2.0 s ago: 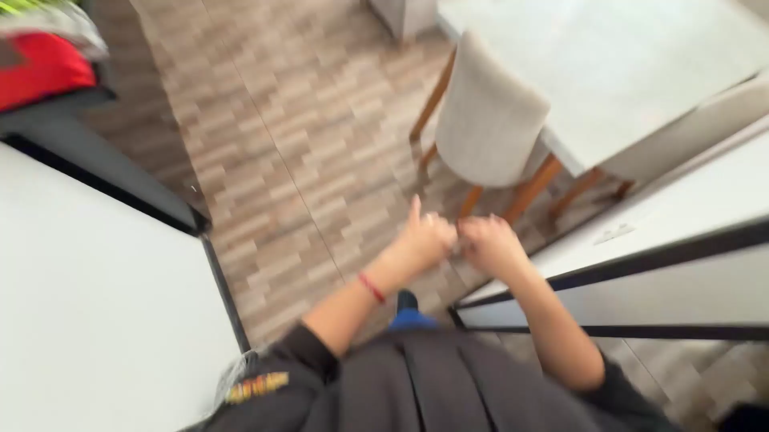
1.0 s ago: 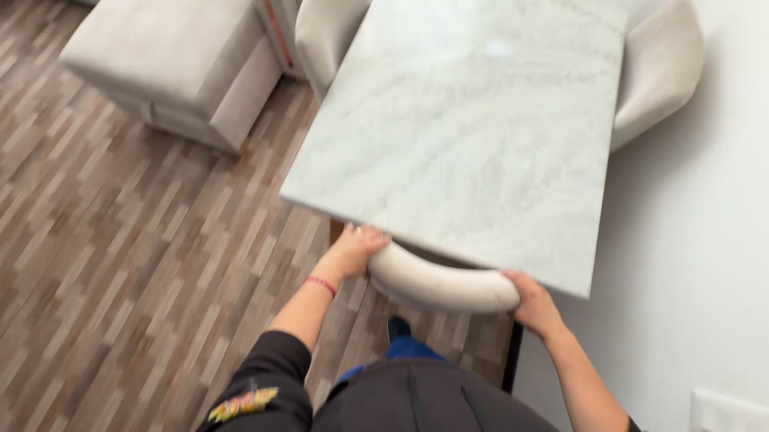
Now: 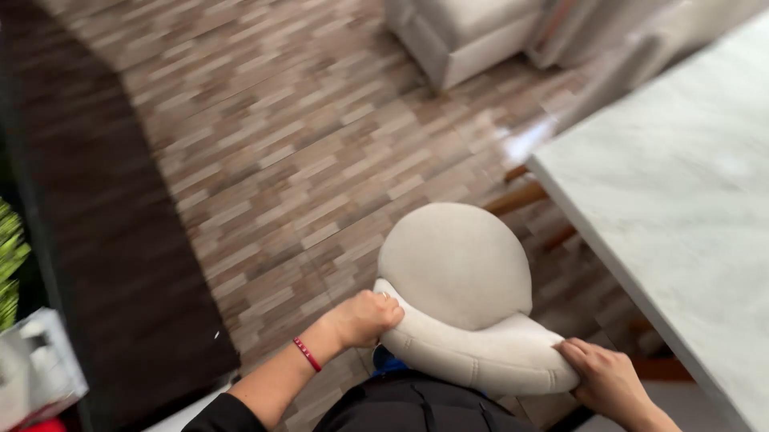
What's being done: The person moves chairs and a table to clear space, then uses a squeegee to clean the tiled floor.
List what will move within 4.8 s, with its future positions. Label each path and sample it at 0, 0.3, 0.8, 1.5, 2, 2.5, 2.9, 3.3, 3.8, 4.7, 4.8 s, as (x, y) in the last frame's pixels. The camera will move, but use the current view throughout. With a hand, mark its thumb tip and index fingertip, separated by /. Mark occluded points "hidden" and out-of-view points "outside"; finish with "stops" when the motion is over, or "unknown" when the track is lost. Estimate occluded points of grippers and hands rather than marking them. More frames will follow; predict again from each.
beige upholstered chair with wooden legs: (457, 300) (376, 228) (262, 90) outside outside outside outside outside outside hidden hidden
left hand: (375, 323)/(386, 317) (297, 264)/(303, 255) (192, 133)/(197, 124) outside outside outside outside outside outside outside outside
right hand: (580, 378)/(555, 344) (505, 262)/(484, 234) (363, 63)/(340, 54) outside outside outside outside outside outside outside outside

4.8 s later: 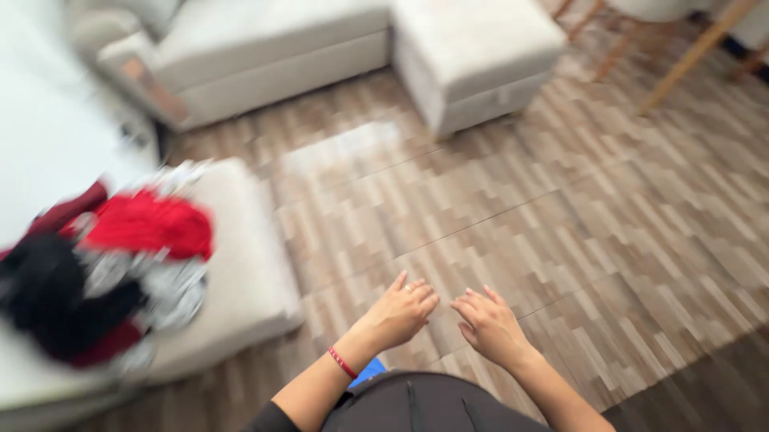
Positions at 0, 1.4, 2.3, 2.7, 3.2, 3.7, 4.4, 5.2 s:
beige upholstered chair with wooden legs: (651, 12) (651, 12) (651, 12) (629, 5) outside outside (669, 47) (586, 204)
left hand: (424, 317)/(434, 293) (656, 5)/outside outside outside outside outside outside (667, 191)/(662, 186)
right hand: (462, 322)/(453, 301) (692, 21)/(693, 8) outside outside outside outside outside (562, 118)/(570, 124)

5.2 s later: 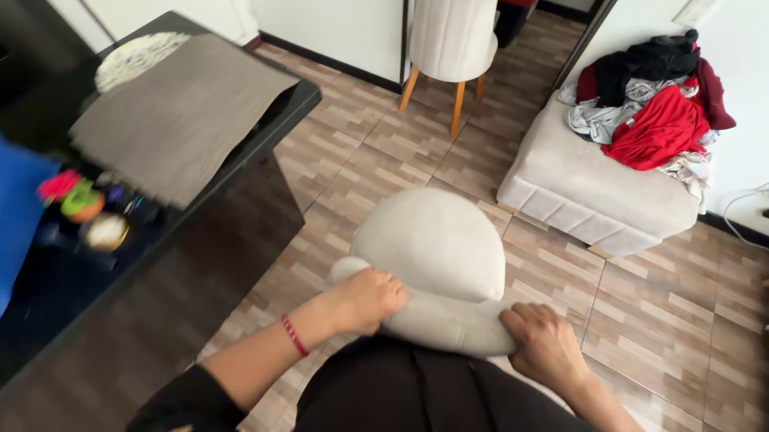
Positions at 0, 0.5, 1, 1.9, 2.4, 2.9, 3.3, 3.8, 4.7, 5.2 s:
beige upholstered chair with wooden legs: (429, 276) (472, 109) (497, 56) (499, 15) (540, 39) hidden hidden hidden hidden hidden
left hand: (377, 311)/(388, 305) (432, 131)/(441, 125) (461, 82)/(469, 77) (481, 64)/(506, 45) (503, 165)/(517, 177) (459, 312)/(454, 334) outside outside unknown
right hand: (524, 346)/(513, 335) (527, 160)/(520, 149) (530, 109)/(526, 100) (507, 88)/(516, 65) (479, 209)/(503, 210) (407, 315)/(421, 340) outside outside unknown

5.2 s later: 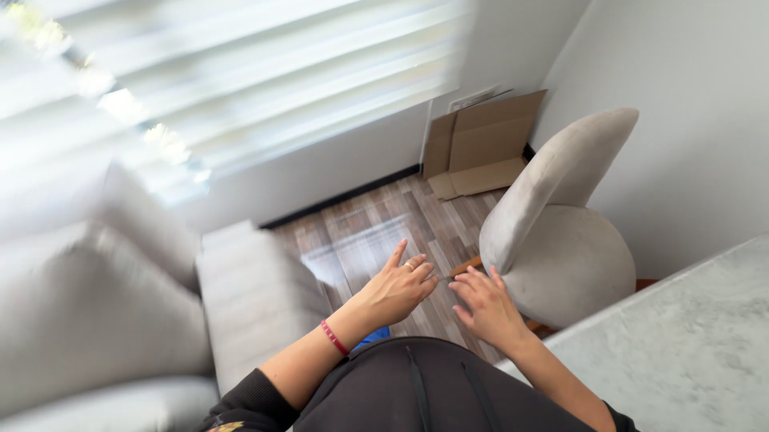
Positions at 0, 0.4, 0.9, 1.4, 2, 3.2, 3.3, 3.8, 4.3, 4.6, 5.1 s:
beige upholstered chair with wooden legs: (555, 228) (555, 228) (561, 231) (542, 239) (493, 214) (387, 273) (385, 284) (389, 318) (401, 343) (411, 362) outside
left hand: (419, 289)/(435, 275) (484, 157)/(500, 155) (576, 110)/(601, 121) (600, 128)/(628, 148) (594, 123)/(603, 138) (477, 171)/(487, 185) (477, 190)/(486, 204) (482, 248)/(489, 270) (503, 260)/(515, 281) (502, 275)/(514, 291) (488, 384)/(503, 406)
right hand: (454, 312)/(451, 289) (490, 218)/(499, 197) (514, 194)/(559, 182) (510, 196)/(538, 213) (466, 188)/(474, 200) (306, 208)/(301, 228) (302, 225)/(297, 244) (306, 275)/(304, 294) (330, 303)/(327, 321) (326, 332)/(329, 349) outside

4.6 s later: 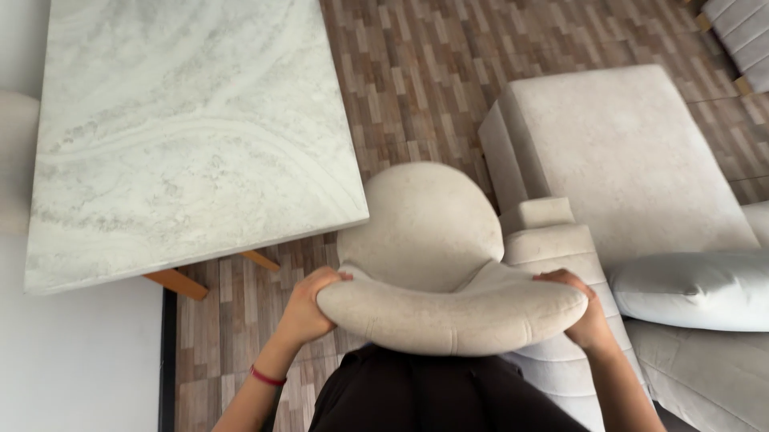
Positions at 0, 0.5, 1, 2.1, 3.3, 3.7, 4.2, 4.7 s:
beige upholstered chair with wooden legs: (430, 266) (454, 168) (449, 101) outside outside outside outside outside
left hand: (348, 310)/(346, 288) (401, 219)/(397, 200) (430, 187)/(410, 171) outside outside outside outside outside
right hand: (540, 302)/(539, 284) (557, 197)/(553, 184) (511, 106)/(502, 93) outside outside outside outside outside

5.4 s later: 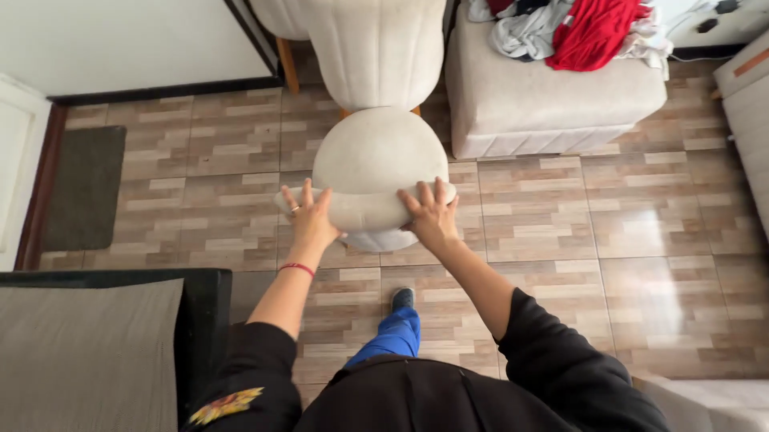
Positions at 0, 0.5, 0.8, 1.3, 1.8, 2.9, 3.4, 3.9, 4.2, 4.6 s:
beige upholstered chair with wooden legs: (377, 182) (369, 151) (369, 138) (376, 181) hidden hidden hidden hidden hidden hidden
left hand: (343, 236)/(330, 190) (345, 197)/(338, 160) (345, 171)/(342, 136) (531, 359)/(575, 343) outside outside outside outside outside outside
right hand: (403, 235)/(397, 196) (408, 190)/(402, 155) (410, 181)/(410, 143) (518, 377)/(557, 360) outside outside outside outside outside outside

